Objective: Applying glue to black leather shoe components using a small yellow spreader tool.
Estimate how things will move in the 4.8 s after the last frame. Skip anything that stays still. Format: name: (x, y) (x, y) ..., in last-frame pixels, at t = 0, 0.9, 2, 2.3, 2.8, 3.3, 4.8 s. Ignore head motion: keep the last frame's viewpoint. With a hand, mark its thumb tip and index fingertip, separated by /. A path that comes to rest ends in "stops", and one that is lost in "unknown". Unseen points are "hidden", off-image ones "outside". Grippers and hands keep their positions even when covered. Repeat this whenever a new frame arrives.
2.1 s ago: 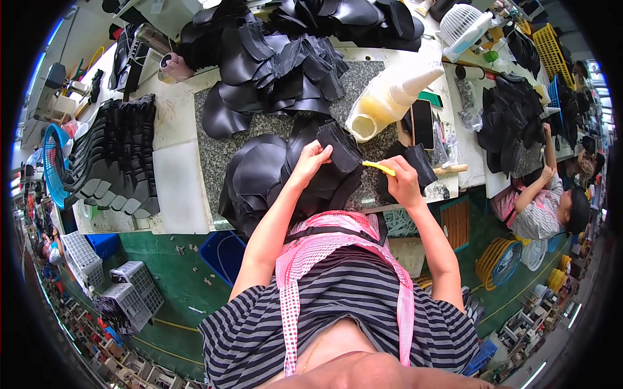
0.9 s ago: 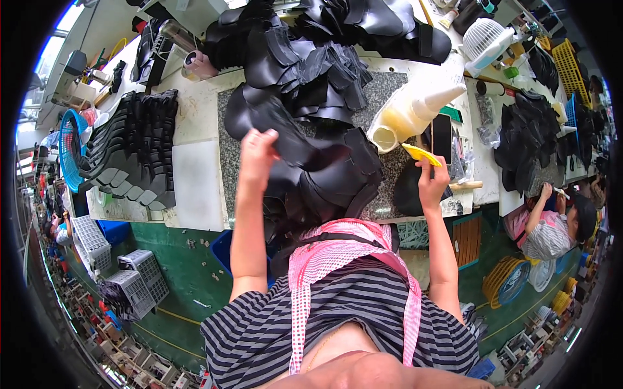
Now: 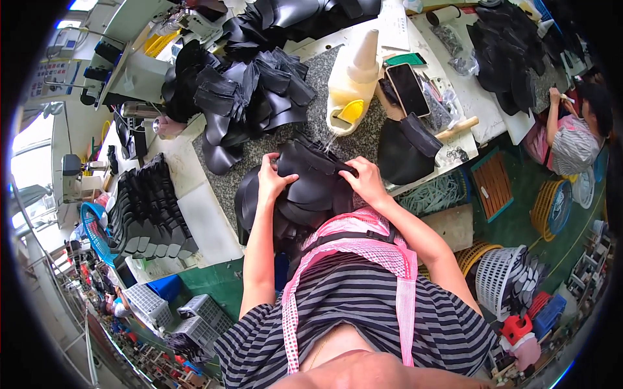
yellow glue spreader: (350, 112) (365, 125) (349, 156) (363, 152) (337, 125) (379, 122) (349, 153)
black leather shoe piece: (310, 167) (312, 162) (304, 157) (305, 158) (304, 159) (209, 103) (216, 104)
left hand: (296, 177)/(276, 156) (321, 156)/(319, 149) (309, 146)/(316, 144) (308, 147)/(315, 146) (297, 150)/(301, 149) (231, 115)/(222, 112) (310, 146)/(314, 144)
right hand: (343, 172)/(348, 165) (370, 124)/(369, 123) (358, 158)/(345, 152) (362, 153)/(361, 151) (338, 128)/(337, 126) (379, 124)/(379, 123) (358, 154)/(348, 149)

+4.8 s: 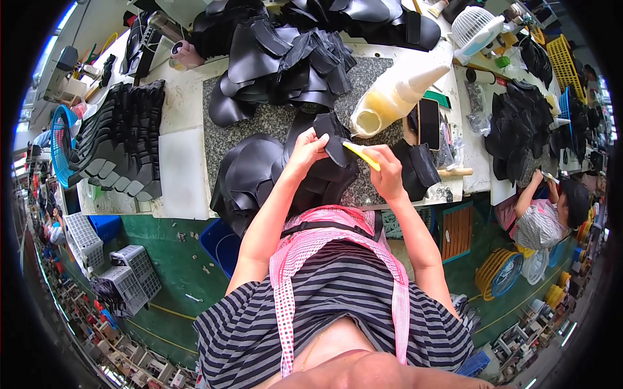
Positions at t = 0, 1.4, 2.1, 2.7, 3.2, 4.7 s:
yellow glue spreader: (361, 156) (371, 158) (401, 140) (394, 125) (408, 131) (368, 170)
black leather shoe piece: (318, 142) (313, 141) (258, 57) stops
black leather shoe piece: hidden hidden (317, 173) (317, 176) (313, 187) (317, 152)
left hand: (327, 134)/(331, 133) (319, 135)/(324, 133) (250, 53)/(254, 51) (335, 183)/(332, 173) (311, 186)/(317, 180) (324, 137)/(329, 134)
right hand: (374, 159)/(369, 151) (374, 155)/(373, 153) (405, 141)/(403, 142) (397, 127)/(396, 126) (415, 131)/(410, 131) (376, 171)/(370, 162)

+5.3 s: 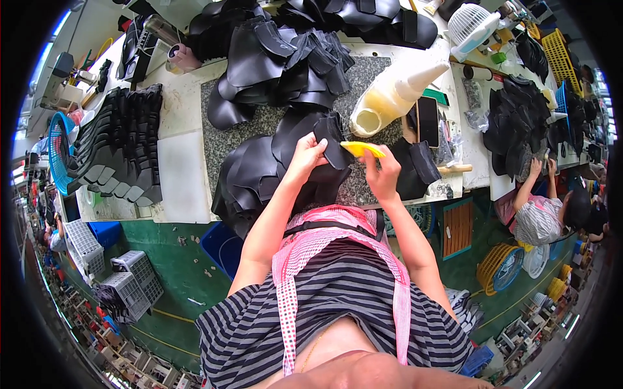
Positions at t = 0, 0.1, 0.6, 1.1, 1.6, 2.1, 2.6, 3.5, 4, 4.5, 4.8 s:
yellow glue spreader: (362, 149) (351, 131) (377, 172) (399, 160) (375, 124) (387, 129) (385, 126) (394, 139) (359, 137) (362, 160) (365, 170)
black leather shoe piece: (319, 154) (323, 155) (318, 152) (253, 100) hidden hidden hidden (249, 58) stops
black leather shoe piece: (291, 135) (291, 135) (291, 135) (291, 135) (311, 146) (311, 140) (312, 144) (325, 142) (324, 155) stops
left hand: (326, 139)/(331, 136) (328, 141)/(334, 139) (322, 137)/(327, 134) (235, 84)/(240, 79) (310, 124)/(298, 117) (313, 121)/(311, 122) (308, 131)/(308, 131) (335, 140)/(326, 145) (340, 150)/(334, 155) (340, 149)/(341, 148) (340, 151)/(344, 145)
right hand: (368, 150)/(367, 148) (358, 133)/(358, 131) (377, 173)/(376, 166) (402, 160)/(401, 158) (383, 130)/(377, 124) (396, 128)/(392, 129) (393, 125)/(387, 126) (399, 138)/(394, 140) (364, 134)/(364, 130) (369, 161)/(368, 155) (376, 174)/(372, 165)

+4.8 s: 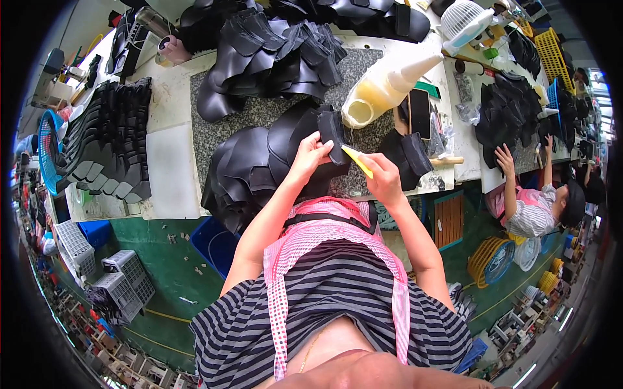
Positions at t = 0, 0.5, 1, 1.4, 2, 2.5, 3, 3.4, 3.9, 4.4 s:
yellow glue spreader: (357, 161) (359, 133) (377, 123) (373, 119) (361, 131) (366, 156) (379, 167) (370, 166) (344, 115) (394, 129)
black leather shoe piece: (314, 142) (320, 147) (299, 139) (222, 52) (233, 91) stops
black leather shoe piece: hidden hidden hidden (303, 135) (315, 136) (313, 137) (314, 136) (311, 136) (316, 148) (240, 51)
left hand: (331, 142)/(335, 137) (334, 148)/(339, 142) (294, 133)/(292, 129) (250, 56)/(239, 50) (327, 132)/(329, 129) (325, 132)/(331, 131) (323, 133)/(328, 131) (318, 132)/(324, 129) (323, 138)/(330, 134) (232, 52)/(230, 47)
right hand: (369, 166)/(365, 156) (365, 135)/(363, 132) (382, 124)/(381, 121) (379, 121)/(378, 117) (369, 129)/(368, 126) (371, 157)/(367, 149) (381, 167)/(380, 163) (375, 167)/(373, 162) (350, 121)/(348, 114) (397, 129)/(395, 129)

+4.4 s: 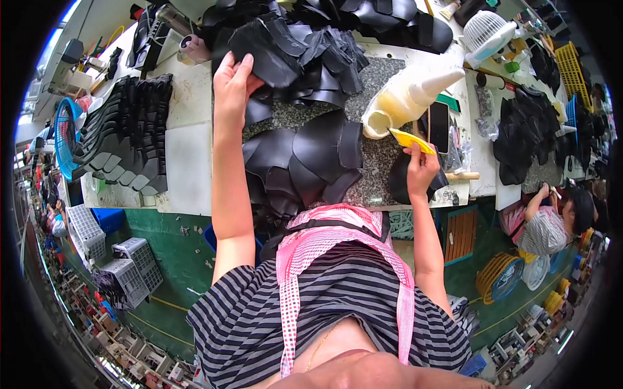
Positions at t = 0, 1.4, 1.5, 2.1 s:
yellow glue spreader: (412, 142) (378, 177) (382, 183) (383, 170)
black leather shoe piece: (261, 56) (250, 71) stops
black leather shoe piece: (326, 144) (329, 157) stops
left hand: (253, 58)/(251, 52) (353, 146)/(355, 149) stops
right hand: (414, 143)/(413, 142) (387, 181)/(382, 172) (391, 183)/(386, 175) (388, 171)/(388, 168)

